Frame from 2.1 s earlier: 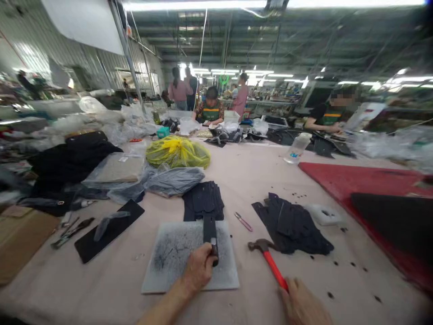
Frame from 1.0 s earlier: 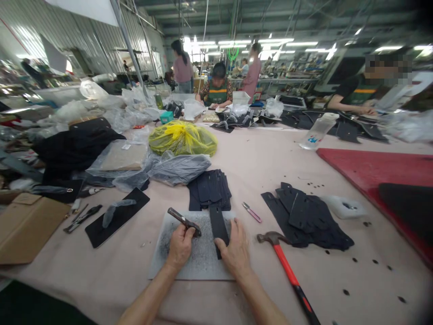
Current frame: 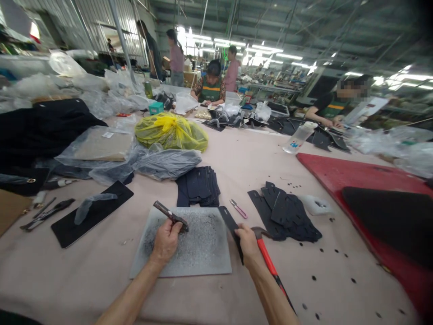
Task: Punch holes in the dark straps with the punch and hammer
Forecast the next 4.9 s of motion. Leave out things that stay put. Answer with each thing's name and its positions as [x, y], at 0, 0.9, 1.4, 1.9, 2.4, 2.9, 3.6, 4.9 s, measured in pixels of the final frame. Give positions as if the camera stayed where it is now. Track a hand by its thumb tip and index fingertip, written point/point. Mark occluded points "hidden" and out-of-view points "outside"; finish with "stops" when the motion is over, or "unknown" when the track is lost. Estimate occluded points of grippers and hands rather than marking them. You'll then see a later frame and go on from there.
metal hole punch: [170, 216] [169, 214] [170, 214] [172, 216] [173, 216] [172, 215] [175, 214] [192, 216]
dark strap: [232, 230] [274, 249] [277, 203] stops
dark strap: hidden hidden hidden hidden [202, 179] [212, 222] [197, 242] [198, 249]
left hand: [180, 222]/[184, 221] [182, 221]/[182, 220] [181, 221]/[182, 222] [180, 220]/[184, 224] [178, 222]/[183, 223] [179, 222]/[183, 223] [185, 219]/[188, 220] [199, 219]/[203, 219]
right hand: [236, 225]/[234, 231] [279, 225]/[268, 244] [282, 197]/[283, 200] [238, 197]/[237, 192] [197, 188]/[197, 185] [218, 240]/[212, 227] [196, 263]/[197, 237] [193, 274]/[197, 236]

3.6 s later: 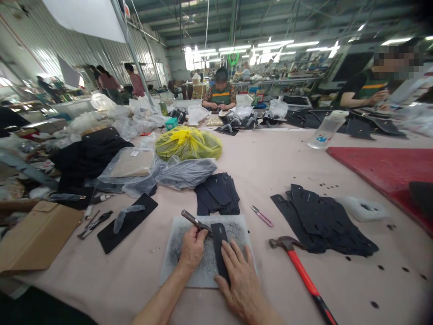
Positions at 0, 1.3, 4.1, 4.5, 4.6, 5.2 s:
claw hammer with red and black handle: [304, 276] [304, 276] [277, 248] [301, 273] [308, 278] [308, 278]
metal hole punch: [196, 223] [213, 225] [223, 228] [222, 225] [221, 224] [200, 212]
dark strap: [221, 252] [222, 260] [222, 267] [222, 265] [222, 264] [222, 261]
left hand: [206, 228]/[209, 229] [220, 229]/[224, 228] [220, 234]/[224, 235] [221, 233]/[224, 233] [221, 233]/[224, 233] [209, 219]/[211, 220]
right hand: [222, 275]/[220, 247] [219, 287]/[220, 246] [282, 258]/[291, 269] [299, 278]/[299, 277] [280, 273]/[278, 260] [217, 309]/[219, 252]

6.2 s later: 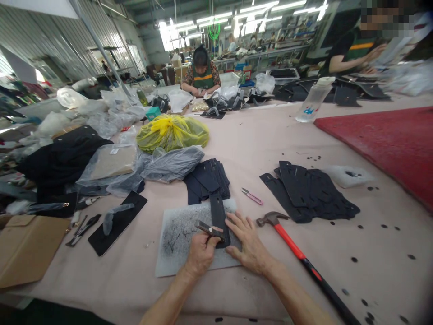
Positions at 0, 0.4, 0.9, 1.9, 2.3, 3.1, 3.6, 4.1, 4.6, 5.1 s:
claw hammer with red and black handle: [296, 250] [296, 250] [296, 250] [296, 250] [296, 250] [296, 248] [352, 245] outside [300, 253] [301, 256]
metal hole punch: [209, 230] [210, 230] [210, 230] [213, 231] [220, 231] [222, 233] [223, 233] [224, 233] [224, 233] [218, 233]
left hand: [217, 236]/[223, 233] [219, 235]/[224, 232] [220, 234]/[224, 231] [221, 236]/[226, 232] [221, 237]/[228, 232] [220, 240]/[225, 241] [220, 240]/[223, 244] [221, 240]/[223, 243] [221, 241]/[224, 243] [221, 236]/[226, 234]
right hand: [228, 247]/[225, 222] [229, 248]/[225, 221] [227, 246]/[225, 221] [225, 246]/[225, 221] [227, 247]/[225, 224] [299, 256]/[301, 272] unknown

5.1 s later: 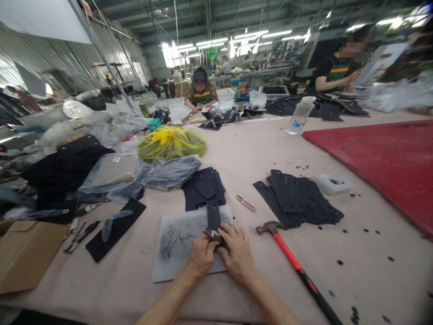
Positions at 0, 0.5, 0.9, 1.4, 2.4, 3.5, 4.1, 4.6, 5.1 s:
metal hole punch: [213, 237] [186, 222] stops
dark strap: [214, 219] [215, 225] [217, 222] [235, 218] [231, 223] [264, 243] [269, 246] [273, 246] [290, 192]
left hand: [215, 240]/[221, 238] [195, 227]/[199, 225] stops
right hand: [223, 248]/[216, 230] [226, 248]/[218, 229] [216, 234]/[218, 216] [236, 227]/[231, 222] [237, 219]/[239, 224] [251, 219]/[253, 229] [265, 222]/[268, 236] [273, 221]/[274, 235] [296, 189]/[295, 185]

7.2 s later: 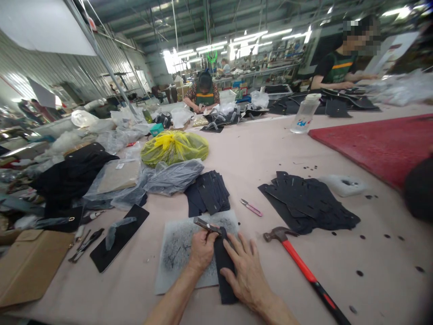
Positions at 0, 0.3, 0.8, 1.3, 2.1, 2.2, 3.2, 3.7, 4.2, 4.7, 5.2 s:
claw hammer with red and black handle: [301, 265] [301, 265] [301, 265] [301, 265] [303, 268] [303, 269] [293, 234] [306, 192] [347, 203] [289, 250] [294, 255]
metal hole punch: [210, 227] [209, 227] [210, 228] [216, 226] [213, 223] [214, 224] [220, 227] [220, 225] [221, 226] [221, 225] [201, 212]
left hand: [215, 231]/[220, 228] [216, 230]/[221, 229] [218, 230]/[223, 228] [218, 231]/[223, 227] [218, 232]/[223, 229] [218, 231]/[222, 229] [219, 234]/[222, 234] [219, 234]/[222, 234] [219, 234]/[222, 235] [219, 234]/[222, 235] [208, 219]/[211, 221]
right hand: [227, 270]/[223, 241] [227, 270]/[224, 241] [229, 270]/[223, 240] [228, 270]/[224, 241] [307, 275]/[305, 269] [308, 277]/[305, 274] [289, 244]/[293, 255] [277, 228]/[281, 234] [275, 240]/[280, 249] [288, 252]/[294, 265] [224, 273]/[216, 248]

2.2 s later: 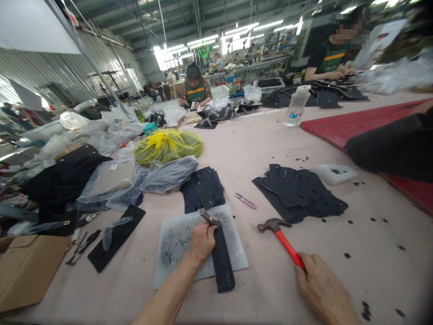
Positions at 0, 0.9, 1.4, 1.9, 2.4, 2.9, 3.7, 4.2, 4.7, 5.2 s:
claw hammer with red and black handle: [294, 255] [284, 221] [294, 180] [329, 188] [282, 239] [286, 243] stops
metal hole punch: [208, 218] [215, 221] [215, 219] [216, 220] [216, 220] [196, 208] [187, 233] [196, 239] [197, 239] [199, 240]
dark strap: [221, 256] [220, 257] [219, 259] [219, 259] [219, 258] [218, 254] [212, 240] [208, 230] [208, 227] [209, 226]
left hand: [212, 225]/[217, 223] [214, 228]/[217, 228] [214, 228]/[217, 228] [214, 228]/[217, 229] [214, 228]/[217, 229] [203, 215]/[206, 217] [196, 240]/[201, 237] [203, 245]/[209, 241] [205, 243]/[210, 239] [207, 243]/[212, 239]
right hand: [299, 263]/[297, 260] [276, 232]/[282, 242] [261, 216]/[267, 223] [260, 228]/[267, 237] [280, 241]/[286, 252] [219, 265]/[212, 241] [212, 247]/[205, 224] [218, 260]/[213, 231] [216, 255]/[213, 227] [216, 255]/[213, 226]

